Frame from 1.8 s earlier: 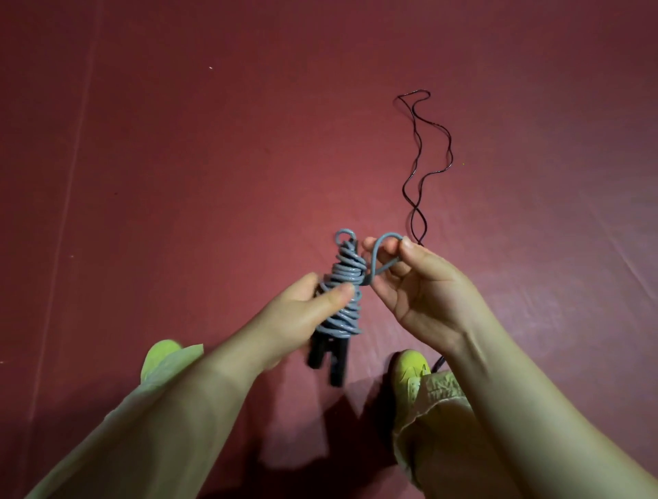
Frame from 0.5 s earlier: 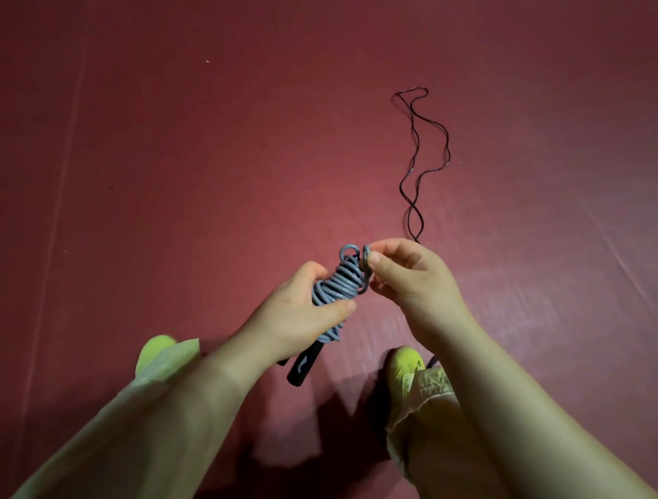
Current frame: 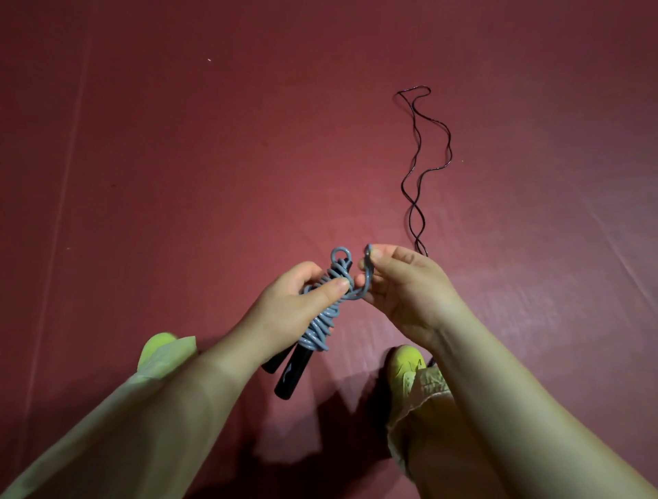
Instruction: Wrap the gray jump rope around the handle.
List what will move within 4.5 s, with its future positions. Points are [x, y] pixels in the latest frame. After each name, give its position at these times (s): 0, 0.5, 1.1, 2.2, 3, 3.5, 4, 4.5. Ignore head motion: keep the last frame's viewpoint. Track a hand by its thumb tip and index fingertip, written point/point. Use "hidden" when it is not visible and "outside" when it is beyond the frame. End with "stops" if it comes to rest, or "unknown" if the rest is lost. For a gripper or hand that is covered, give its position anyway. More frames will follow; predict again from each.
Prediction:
gray jump rope with black handles: [320, 321] [321, 323] [317, 333] [312, 315] [311, 335] [322, 343] [336, 334] [333, 341]
left hand: [350, 282]/[333, 291] [352, 296]/[355, 253] [346, 300]/[356, 258] [326, 269]/[345, 243] [340, 300]/[370, 273] [347, 303]/[366, 277] [361, 295]/[372, 267] [366, 310]/[371, 282]
right hand: [362, 253]/[360, 252] [360, 260]/[349, 259] [366, 266]/[351, 268] [357, 271]/[342, 261] [371, 286]/[362, 287] [354, 238]/[371, 259] [424, 231]/[371, 238] [360, 257]/[372, 279]

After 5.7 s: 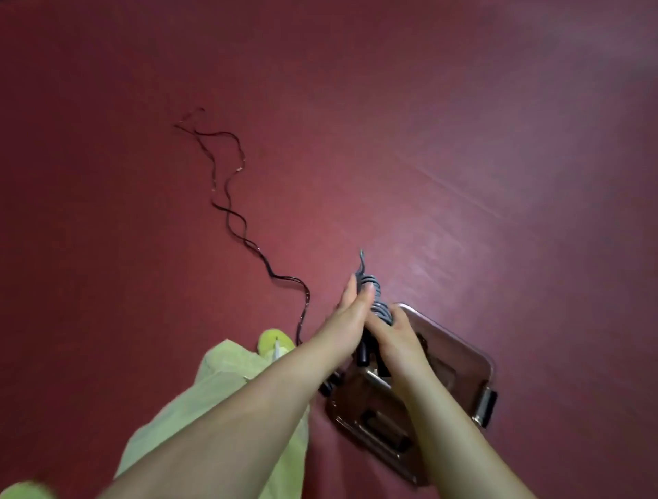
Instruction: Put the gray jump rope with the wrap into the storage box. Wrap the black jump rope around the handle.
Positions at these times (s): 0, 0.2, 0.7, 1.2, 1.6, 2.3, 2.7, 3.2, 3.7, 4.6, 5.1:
gray jump rope with black handles: [374, 309] [427, 343] [404, 364] [401, 375] [401, 375] hidden hidden hidden hidden hidden hidden
black jump rope: [257, 250] [257, 250] [257, 250] [257, 250] [283, 278] [188, 278] [86, 334] [45, 397] [8, 374] [48, 405] [48, 376]
left hand: [380, 278]/[360, 271] [424, 319]/[394, 311] [391, 330]/[376, 321] [282, 273]/[280, 273] [255, 314]/[256, 323] [111, 246]/[170, 265] [5, 370]/[2, 378] outside outside outside outside
right hand: [358, 307]/[365, 310] [419, 351]/[430, 347] [421, 339]/[431, 341] [319, 305]/[313, 315] [286, 336]/[301, 347] [158, 235]/[155, 246] outside/[20, 288] outside outside outside outside/[3, 351]

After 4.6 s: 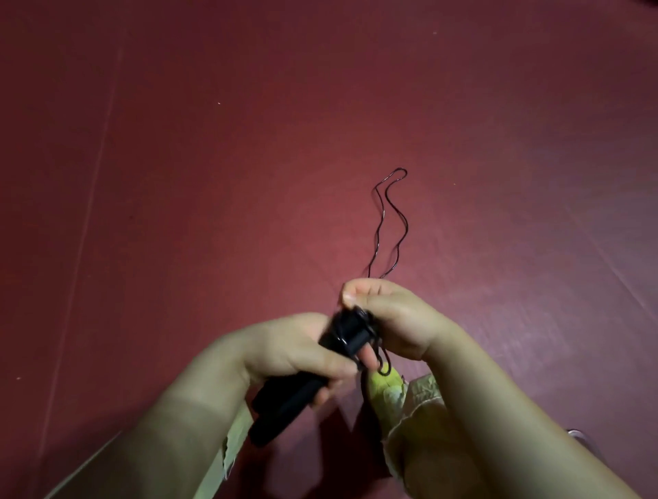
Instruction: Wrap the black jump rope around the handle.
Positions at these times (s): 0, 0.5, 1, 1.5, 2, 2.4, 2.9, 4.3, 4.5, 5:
black jump rope: [331, 355] [308, 317] [303, 319] [306, 323] [357, 377] [316, 314] [307, 307] [309, 301] [320, 309] [316, 298]
left hand: [361, 380]/[378, 368] [342, 300]/[339, 287] [340, 285]/[334, 282] [328, 316]/[321, 310] [376, 383]/[366, 371] [347, 308]/[347, 299] [332, 303]/[325, 285] [322, 308]/[319, 310] [319, 320]/[315, 315] [324, 313]/[325, 307]
right hand: [337, 305]/[349, 317] [336, 276]/[349, 300] [339, 260]/[342, 312] [370, 331]/[352, 314] [350, 308]/[351, 313] [354, 258]/[356, 290] [324, 291]/[345, 304] [336, 266]/[333, 312] [328, 272]/[327, 326] [325, 258]/[323, 294]

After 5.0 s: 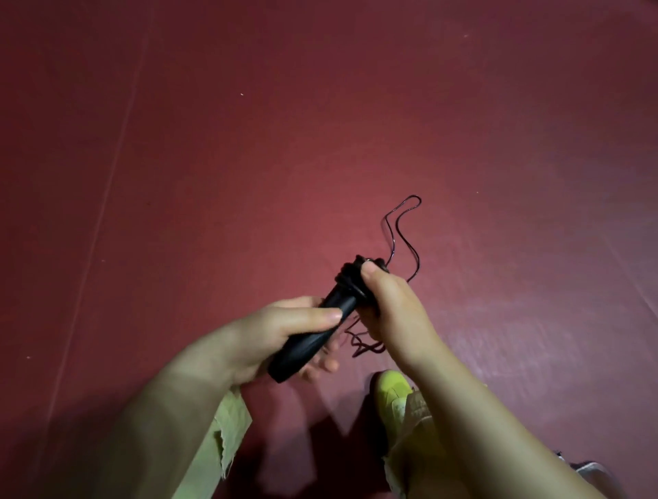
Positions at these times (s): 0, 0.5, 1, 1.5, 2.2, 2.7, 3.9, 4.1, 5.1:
black jump rope: [337, 305] [325, 296] [333, 305] [345, 307] [294, 297] [338, 325] [322, 293] [306, 276] [330, 295]
left hand: [356, 326]/[352, 317] [337, 322]/[327, 318] [342, 334]/[316, 325] [346, 338]/[345, 318] [282, 322]/[277, 316] [324, 377]/[336, 350] [336, 344]/[350, 322] [313, 312]/[310, 299] [326, 328]/[331, 337]
right hand: [357, 266]/[352, 304] [342, 257]/[344, 309] [361, 270]/[352, 326] [361, 275]/[358, 319] [315, 309]/[314, 279] [350, 286]/[358, 301] [375, 224]/[311, 291] [318, 246]/[324, 295] [350, 257]/[340, 308]

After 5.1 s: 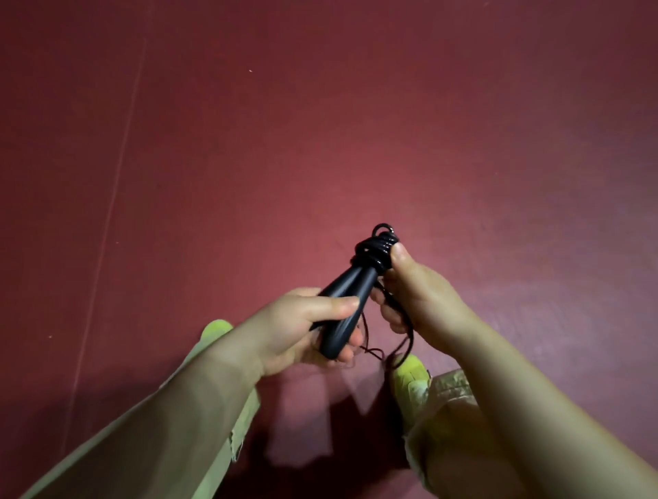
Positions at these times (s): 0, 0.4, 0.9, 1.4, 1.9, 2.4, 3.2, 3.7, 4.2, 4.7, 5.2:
black jump rope: [360, 276] [383, 257] [451, 288] [398, 264] [398, 266] [406, 270] [405, 276] [417, 288] [396, 267] [414, 273] [408, 266]
left hand: [358, 309]/[360, 318] [374, 290]/[359, 291] [446, 317]/[429, 304] [408, 296]/[380, 304] [386, 293]/[357, 280] [400, 262]/[400, 305] [408, 291]/[386, 269] [399, 268]/[426, 341] [371, 256]/[386, 303] [410, 293]/[406, 302] [386, 262]/[420, 322]
right hand: [382, 236]/[367, 289] [419, 235]/[394, 284] [467, 265]/[454, 289] [415, 245]/[400, 283] [431, 231]/[411, 281] [446, 230]/[405, 274] [423, 241]/[416, 277] [435, 259]/[430, 266] [419, 244]/[410, 296] [421, 241]/[408, 285] [438, 230]/[401, 292]

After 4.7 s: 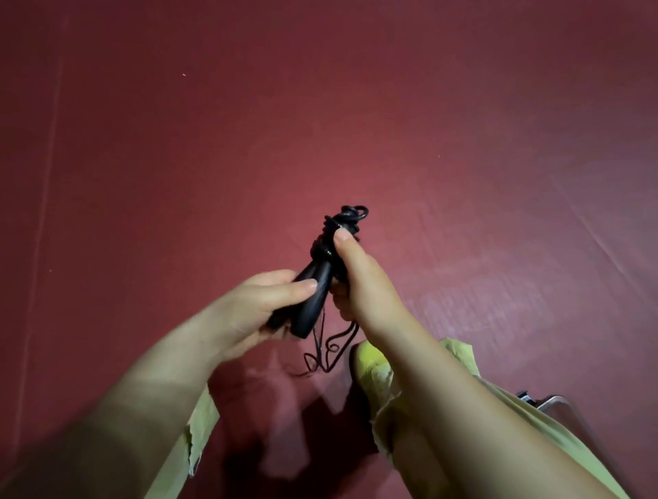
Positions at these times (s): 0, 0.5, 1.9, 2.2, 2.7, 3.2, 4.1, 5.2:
black jump rope: [325, 262] [316, 257] [315, 266] [309, 267] [310, 266] [322, 262] [332, 269] [324, 279]
left hand: [321, 283]/[325, 292] [296, 255]/[327, 311] [285, 252]/[323, 325] [295, 257]/[301, 318] [292, 259]/[284, 304] [323, 275]/[305, 290] [305, 261]/[327, 307] [292, 256]/[350, 327]
right hand: [327, 230]/[321, 275] [339, 218]/[318, 283] [317, 247]/[327, 287] [317, 252]/[323, 306] [311, 248]/[316, 304] [321, 236]/[337, 282] [345, 229]/[335, 294] [335, 259]/[325, 283]

